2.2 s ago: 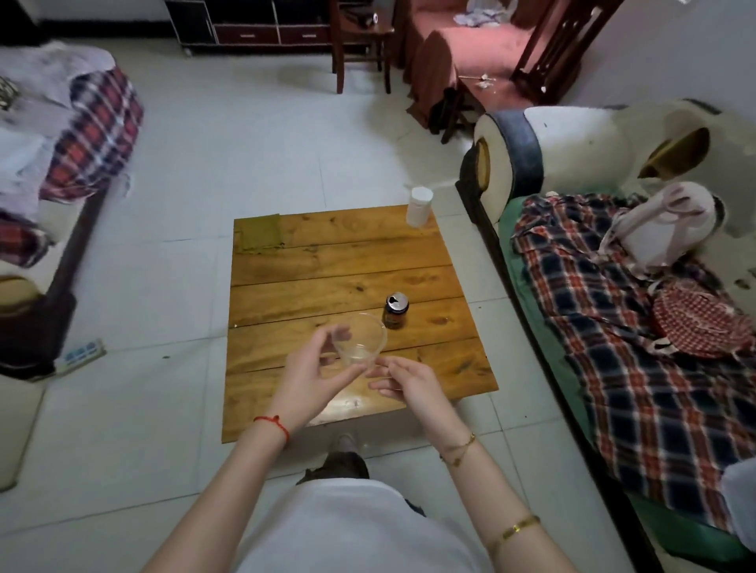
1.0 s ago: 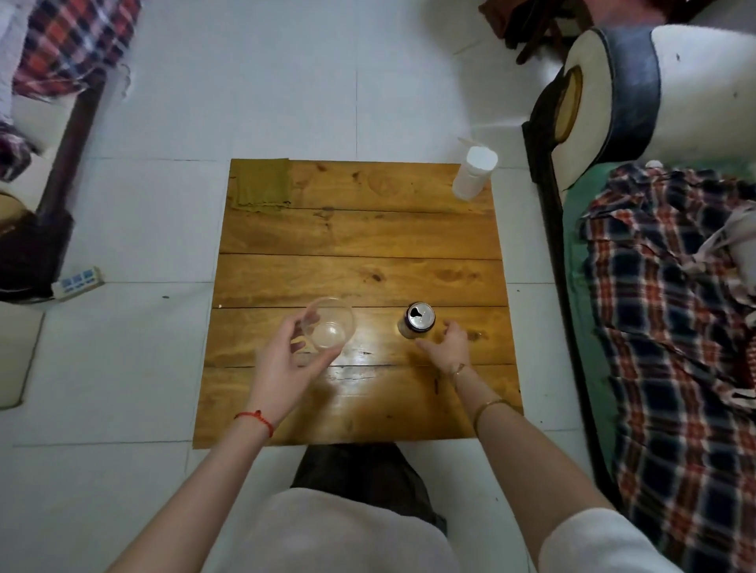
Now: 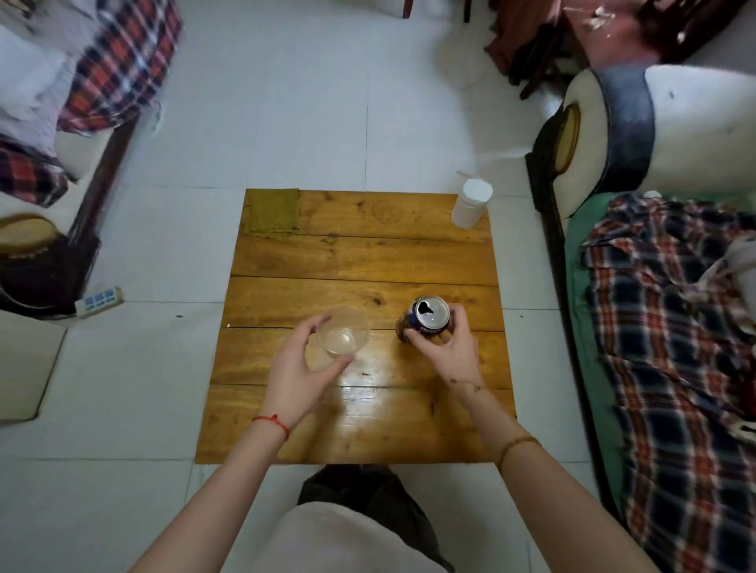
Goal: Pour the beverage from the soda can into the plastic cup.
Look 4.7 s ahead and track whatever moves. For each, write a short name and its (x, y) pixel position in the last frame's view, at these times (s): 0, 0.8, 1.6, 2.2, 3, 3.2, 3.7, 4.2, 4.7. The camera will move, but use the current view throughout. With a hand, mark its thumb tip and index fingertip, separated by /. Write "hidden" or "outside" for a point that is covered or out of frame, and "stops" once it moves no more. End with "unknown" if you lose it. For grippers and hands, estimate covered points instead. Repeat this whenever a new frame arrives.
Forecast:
clear plastic cup: (341, 333) (347, 262) (352, 258) (347, 260) (350, 264) (351, 264) (347, 263) (338, 261) (336, 263)
blue Pepsi can: (425, 319) (453, 221) (438, 192) (435, 185) (440, 181) (436, 182) (425, 183) (416, 180) (413, 180)
left hand: (354, 356)/(332, 314) (366, 296)/(339, 234) (372, 289)/(339, 232) (368, 289)/(333, 233) (369, 295)/(332, 237) (369, 297)/(332, 238) (365, 296)/(331, 239) (359, 295)/(323, 236) (355, 295)/(319, 237)
right hand: (405, 334)/(431, 311) (425, 263)/(452, 178) (427, 239)/(426, 144) (431, 232)/(422, 132) (435, 233)/(430, 129) (432, 232)/(426, 133) (420, 231)/(413, 131) (412, 228)/(405, 130) (407, 227)/(399, 128)

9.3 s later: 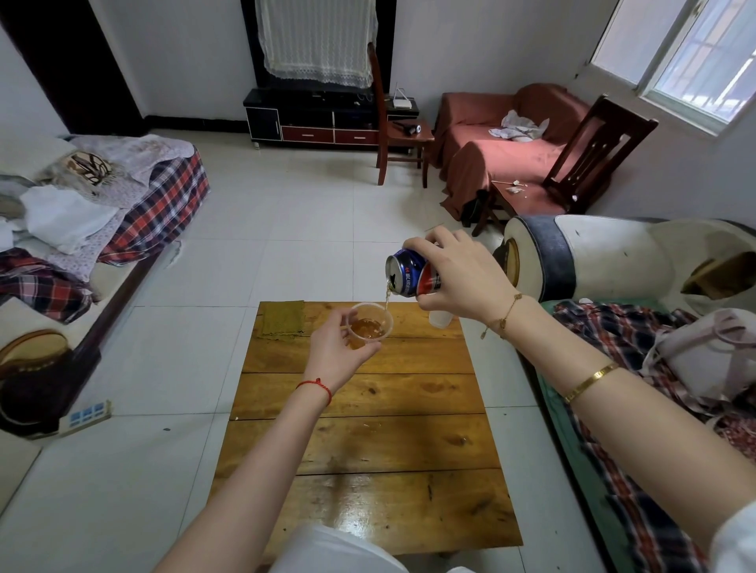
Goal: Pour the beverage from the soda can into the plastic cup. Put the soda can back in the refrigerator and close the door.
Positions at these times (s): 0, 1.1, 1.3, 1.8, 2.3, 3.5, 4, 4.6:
clear plastic cup: (367, 326) (370, 324) (369, 324) (371, 323) (369, 327) (319, 407) (324, 414) (324, 421)
blue Pepsi can: (416, 272) (419, 271) (419, 269) (418, 269) (417, 280) (417, 396) (414, 413) (413, 419)
left hand: (382, 343)/(357, 311) (384, 341)/(358, 308) (384, 342)/(358, 309) (384, 342)/(358, 309) (384, 343)/(359, 312) (334, 417)/(311, 397) (336, 425)/(317, 406) (338, 435)/(313, 412)
right hand: (418, 297)/(409, 247) (421, 294)/(412, 245) (420, 294)/(411, 245) (420, 292)/(411, 242) (419, 302)/(412, 255) (400, 407)/(420, 388) (399, 423)/(419, 406) (397, 427)/(418, 413)

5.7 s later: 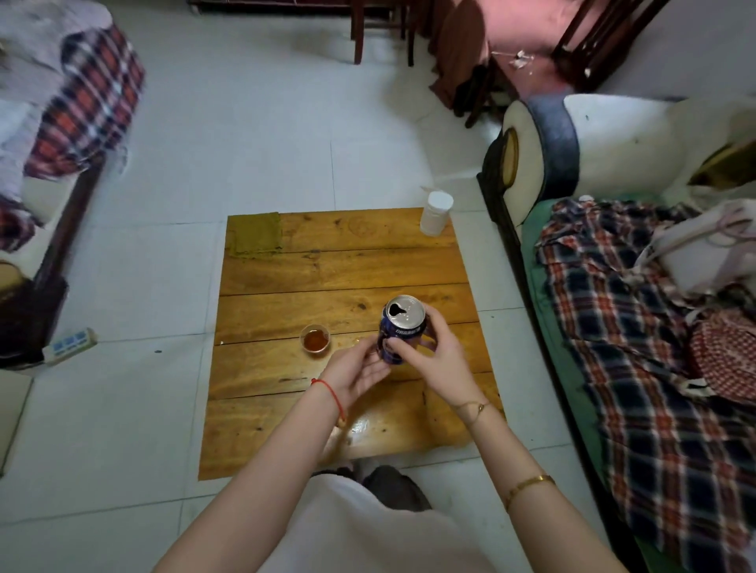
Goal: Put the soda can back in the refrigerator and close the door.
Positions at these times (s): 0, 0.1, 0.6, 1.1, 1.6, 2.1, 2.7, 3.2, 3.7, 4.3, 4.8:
blue Pepsi can: (400, 330) (399, 329) (382, 399) outside outside hidden hidden hidden hidden hidden hidden
left hand: (379, 337)/(387, 347) (376, 335)/(384, 345) (362, 408)/(376, 419) outside outside unknown
right hand: (389, 343)/(408, 303) (391, 338)/(406, 296) (404, 396)/(383, 360) outside outside unknown

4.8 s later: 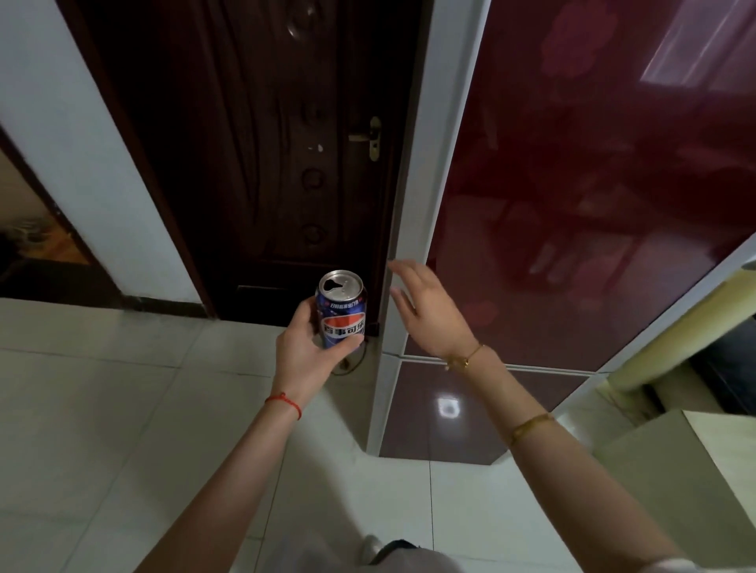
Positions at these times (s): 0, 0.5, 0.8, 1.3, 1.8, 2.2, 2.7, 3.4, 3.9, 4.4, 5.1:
blue Pepsi can: (341, 311) (345, 293) (344, 305) (322, 336) (367, 367) (422, 398) (503, 429) (691, 521) outside outside outside
maroon upper refrigerator door: (585, 171) (583, 174) (585, 175) (596, 183) (666, 220) (704, 249) outside outside outside outside outside
left hand: (363, 341)/(335, 302) (368, 322)/(341, 290) (365, 335)/(337, 300) (346, 367)/(320, 327) (389, 407)/(361, 356) (436, 444)/(413, 380) (506, 478)/(486, 404) outside/(673, 494) outside outside outside
right hand: (394, 287)/(392, 265) (400, 257)/(396, 225) (391, 262)/(388, 222) (391, 270)/(401, 248) (463, 358)/(447, 338) (561, 412)/(633, 397) outside outside unknown

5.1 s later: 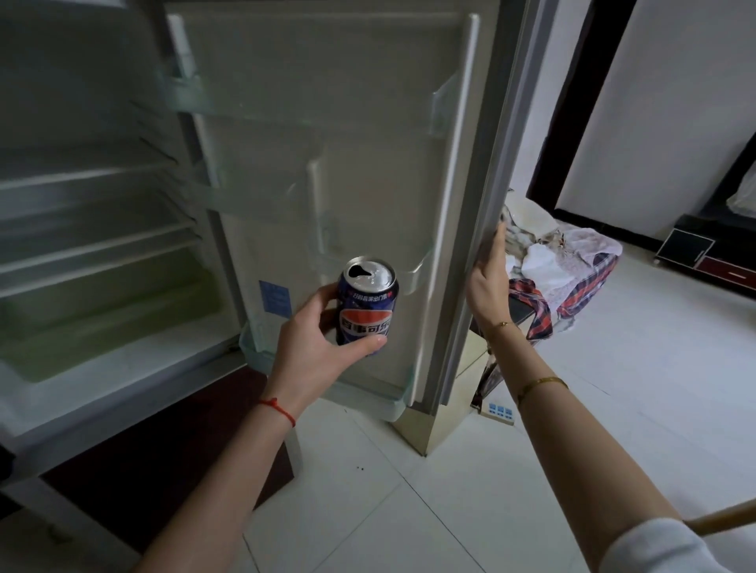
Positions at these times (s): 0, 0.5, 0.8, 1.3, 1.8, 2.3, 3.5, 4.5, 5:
blue Pepsi can: (366, 305) (372, 203) (371, 219) (372, 233) (367, 236) (346, 245) (346, 245) hidden hidden
maroon upper refrigerator door: (331, 213) (333, 201) (330, 198) (328, 195) (325, 198) (316, 201) (221, 294) outside outside
left hand: (381, 341)/(352, 288) (388, 232)/(365, 200) (382, 245)/(364, 215) (382, 259)/(369, 227) (368, 252)/(343, 213) (365, 332)/(342, 275) (294, 471)/(216, 418) outside outside
right hand: (481, 275)/(501, 226) (477, 265)/(501, 222) (479, 264)/(500, 222) (481, 263)/(501, 223) (479, 267)/(501, 225) (474, 282)/(497, 241) (343, 428)/(310, 378) outside outside

